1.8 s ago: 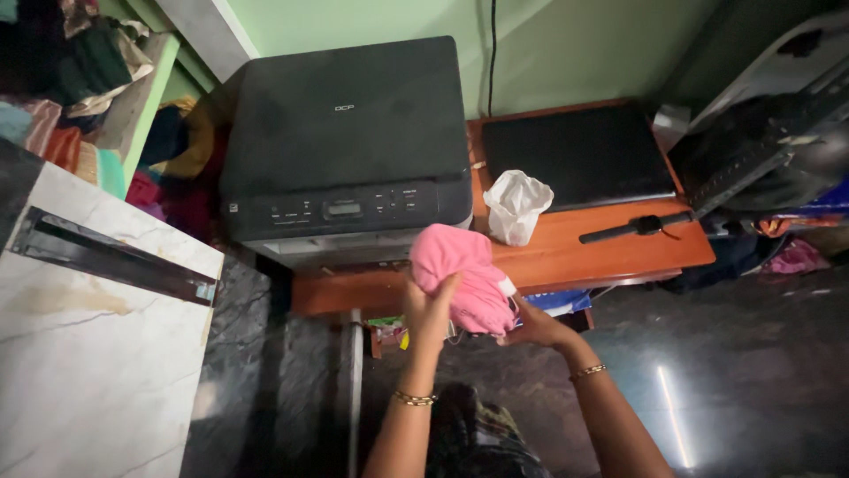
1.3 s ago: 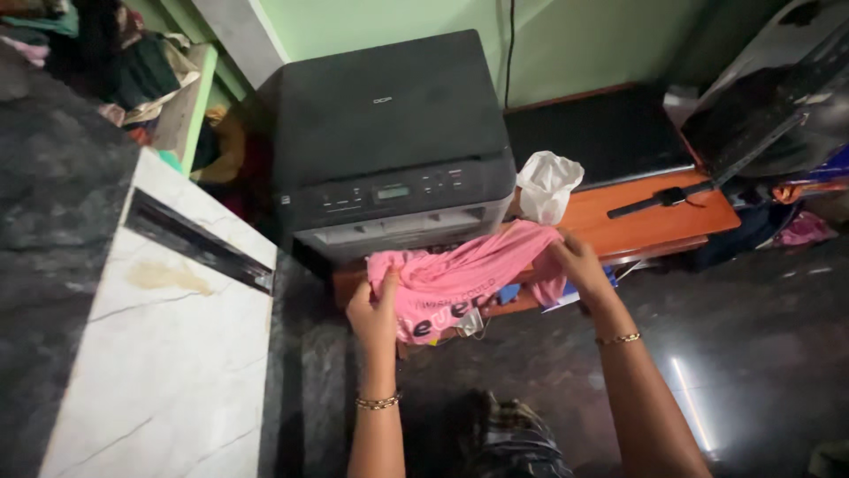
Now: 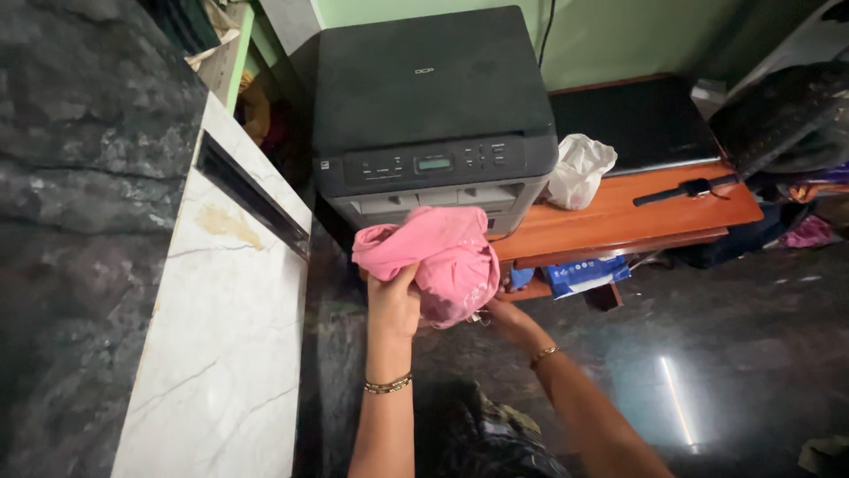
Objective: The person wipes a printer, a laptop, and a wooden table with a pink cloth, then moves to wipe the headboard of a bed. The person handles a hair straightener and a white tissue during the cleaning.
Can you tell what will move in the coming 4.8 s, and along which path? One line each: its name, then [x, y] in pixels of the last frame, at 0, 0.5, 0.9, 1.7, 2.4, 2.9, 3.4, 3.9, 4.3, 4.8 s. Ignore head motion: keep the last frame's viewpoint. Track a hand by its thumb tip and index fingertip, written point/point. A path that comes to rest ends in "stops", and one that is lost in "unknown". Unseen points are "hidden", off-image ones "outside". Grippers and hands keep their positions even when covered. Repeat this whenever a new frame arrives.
pink cloth: [435, 259] [450, 286] [485, 290] [501, 307] [520, 297] [523, 299] [508, 279] [494, 314] [471, 286] [478, 205]
left hand: [414, 257]/[400, 235] [396, 282]/[376, 258] [449, 288]/[422, 254] [481, 248]/[489, 252] [534, 294]/[512, 282] [504, 264]/[500, 265] [493, 275]/[476, 237] [481, 259]/[492, 253] [461, 254]/[436, 263] [380, 233]/[374, 213]
right hand: [475, 292]/[465, 289] [512, 256]/[501, 257] [514, 239]/[503, 239] [531, 317]/[528, 299] [530, 263]/[537, 259] [543, 247]/[542, 250] [563, 244]/[540, 255] [518, 282]/[526, 234] [503, 258]/[502, 263] [542, 96]/[555, 86]

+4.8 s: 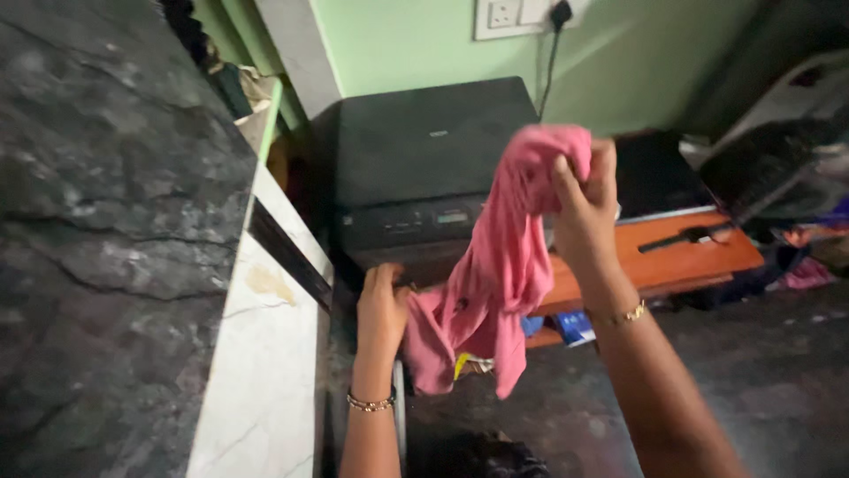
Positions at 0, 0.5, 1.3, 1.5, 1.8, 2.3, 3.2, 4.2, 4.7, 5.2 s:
pink cloth: [501, 259] [432, 249] [401, 201] [395, 198] [402, 190] [466, 173] [520, 209] [459, 148] [508, 141] [521, 180]
left hand: [403, 287]/[398, 268] [382, 256]/[360, 233] [371, 220]/[352, 192] [366, 220]/[361, 198] [382, 217]/[370, 197] [421, 226]/[412, 200] [459, 210]/[461, 188] [449, 176]/[450, 144] [491, 175]/[493, 142] [495, 191]/[496, 173]
right hand: [560, 162]/[572, 154] [366, 224]/[347, 204] [345, 140]/[333, 124] [349, 118]/[343, 99] [374, 101]/[378, 89] [461, 104]/[469, 93] [520, 144]/[518, 134] [435, 94]/[441, 75] [520, 86]/[530, 85] [541, 138]/[549, 136]

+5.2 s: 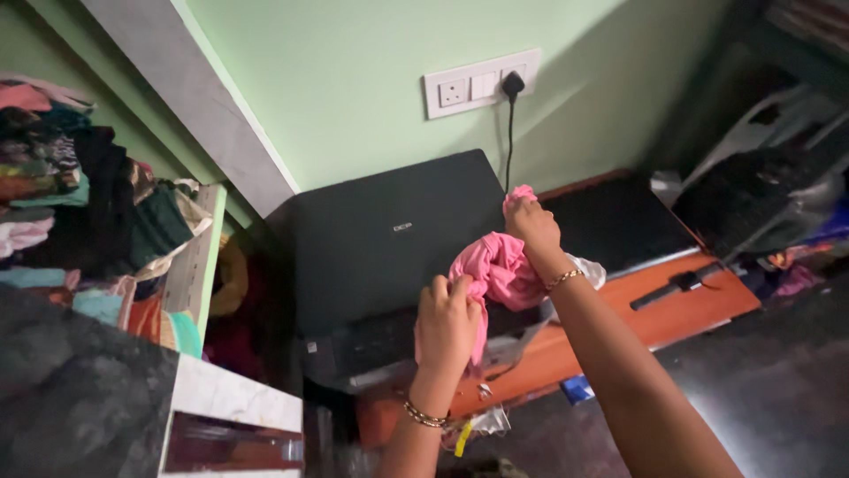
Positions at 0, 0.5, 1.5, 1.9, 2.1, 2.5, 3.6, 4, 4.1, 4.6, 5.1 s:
pink cloth: [497, 270] [488, 394] [433, 411] [519, 375] [548, 368] [518, 378] [383, 430] [412, 399] [441, 395] [563, 369] [597, 370]
black printer scanner lid: [402, 236] [402, 236] [402, 236] [402, 236] [402, 236] [402, 236] [398, 206] [401, 214] [401, 217] [401, 222] [405, 232]
left hand: [471, 301]/[469, 281] [453, 400]/[448, 383] [412, 424]/[403, 407] [483, 416]/[482, 393] [485, 409]/[486, 394] [394, 336]/[380, 332] [335, 272]/[329, 277] [340, 293]/[338, 297] [341, 297]/[340, 300] [350, 306]/[350, 302] [416, 325]/[409, 329]
right hand: [512, 212]/[520, 207] [510, 316]/[519, 325] [398, 360]/[377, 333] [509, 323]/[493, 297] [571, 306]/[562, 288] [517, 287]/[528, 272] [294, 363]/[284, 343] [398, 329]/[381, 307] [448, 317]/[431, 296] [549, 271]/[543, 260] [629, 324]/[630, 320]

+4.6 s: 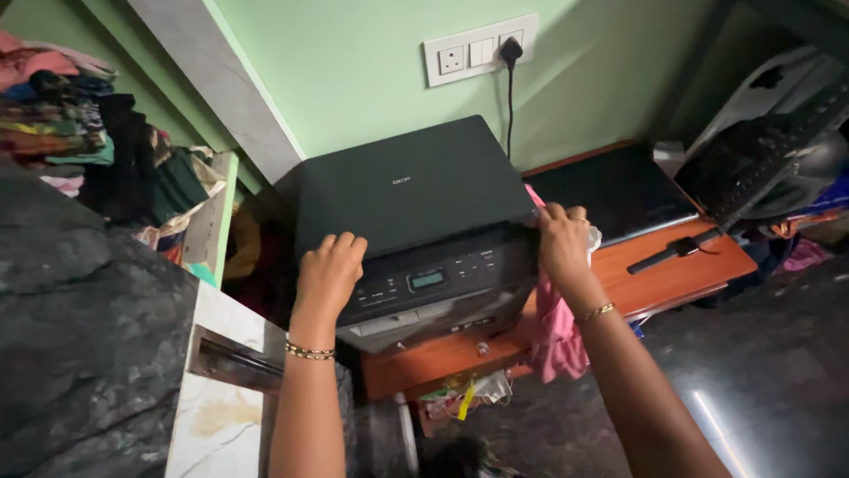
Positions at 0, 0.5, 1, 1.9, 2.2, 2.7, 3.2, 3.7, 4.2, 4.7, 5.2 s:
pink cloth: [557, 325] [590, 324] [576, 337] [488, 375] [399, 376] [471, 360] [476, 349] [568, 323] [571, 315] [650, 328] [676, 309]
crumpled white tissue: [590, 239] [590, 239] [590, 239] [590, 239] [590, 239] [590, 239] [590, 239] [590, 239] [590, 239] [597, 237] [594, 262]
left hand: [354, 260]/[355, 256] [416, 276]/[409, 281] [512, 360]/[513, 350] [396, 396]/[389, 397] [365, 416]/[359, 415] [411, 376]/[407, 376] [444, 362]/[442, 351] [448, 359]/[440, 338] [539, 324]/[535, 311] [603, 289]/[593, 261] [593, 264]/[582, 255]
right hand: [545, 233]/[539, 223] [621, 280]/[622, 277] [601, 301]/[607, 299] [446, 375]/[439, 354] [370, 401]/[357, 373] [453, 374]/[440, 350] [474, 373]/[462, 348] [556, 356]/[557, 328] [577, 340]/[564, 318] [674, 328]/[663, 307] [683, 302]/[676, 283]

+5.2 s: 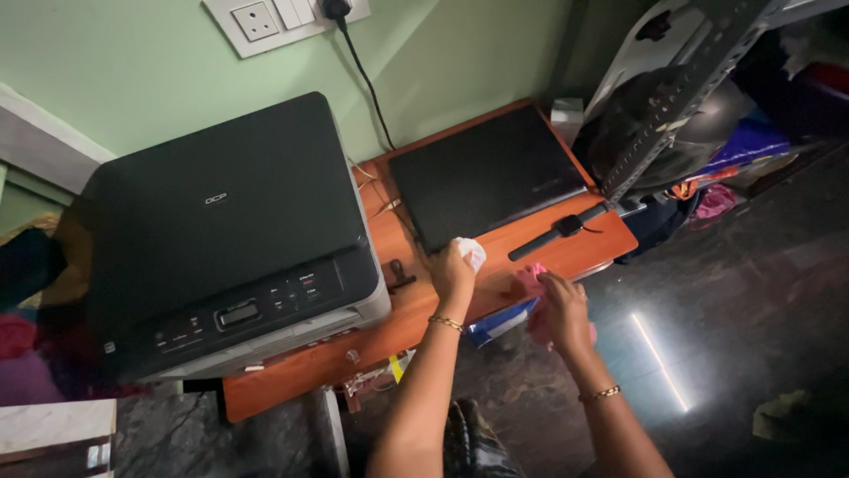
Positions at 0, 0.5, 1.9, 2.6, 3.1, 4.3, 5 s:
pink cloth: [541, 305] [510, 300] [518, 323] [516, 367] [531, 374] [540, 321] [555, 310]
crumpled white tissue: [468, 254] [366, 188] [209, 219] stops
small black clip: [399, 276] [399, 276] [419, 285] hidden hidden hidden hidden
left hand: [471, 253]/[460, 243] [340, 200]/[324, 185] [436, 303]/[434, 295] [488, 356]/[492, 340] [485, 353]/[484, 345] [496, 337]/[484, 320] [529, 266]/[530, 257]
right hand: [548, 298]/[543, 277] [518, 259]/[506, 242] [548, 292]/[553, 285] [519, 327]/[506, 301] [524, 352]/[515, 316] [545, 265]/[545, 240] [574, 258]/[576, 247]

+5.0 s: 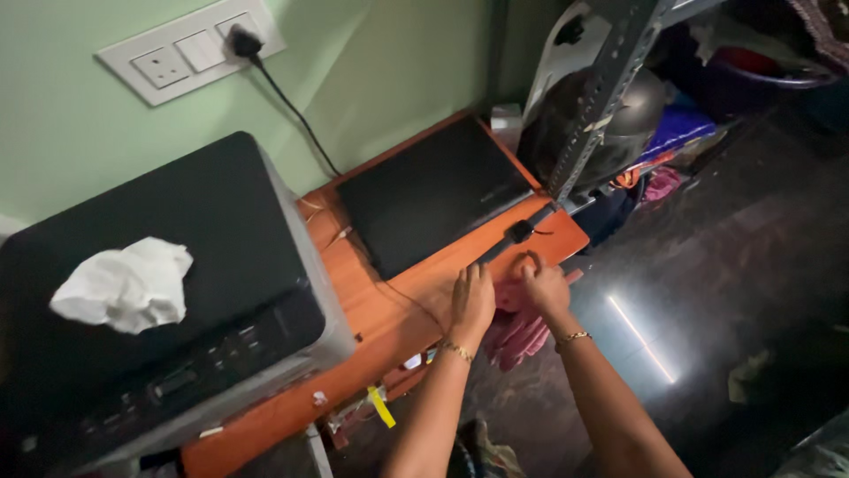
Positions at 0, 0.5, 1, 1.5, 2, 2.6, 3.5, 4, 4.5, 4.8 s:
pink cloth: [517, 319] [552, 291] [561, 305] [523, 358] [542, 344] [556, 350] [531, 338] [516, 337] [456, 288] [436, 342]
black smartwatch: [519, 232] [518, 232] [511, 243] [517, 264] [528, 299] hidden hidden hidden hidden hidden
wooden table drawer: [488, 327] [488, 327] [488, 327] [492, 325] [470, 345] [489, 328] [503, 320] [494, 312] stops
left hand: [484, 279]/[484, 270] [499, 250]/[496, 245] [503, 257]/[500, 256] [506, 269]/[510, 268] [520, 311]/[512, 304] [503, 320]/[500, 298] [490, 335]/[489, 325] [444, 339]/[441, 320] [353, 323]/[353, 301] [348, 321]/[351, 294]
right hand: [527, 264]/[529, 252] [552, 242]/[552, 235] [569, 283]/[563, 273] [515, 323]/[509, 297] [547, 305]/[553, 280] [540, 309]/[540, 276] [527, 295]/[544, 290] [517, 300]/[523, 291] [460, 248]/[455, 251] [365, 309]/[347, 313]

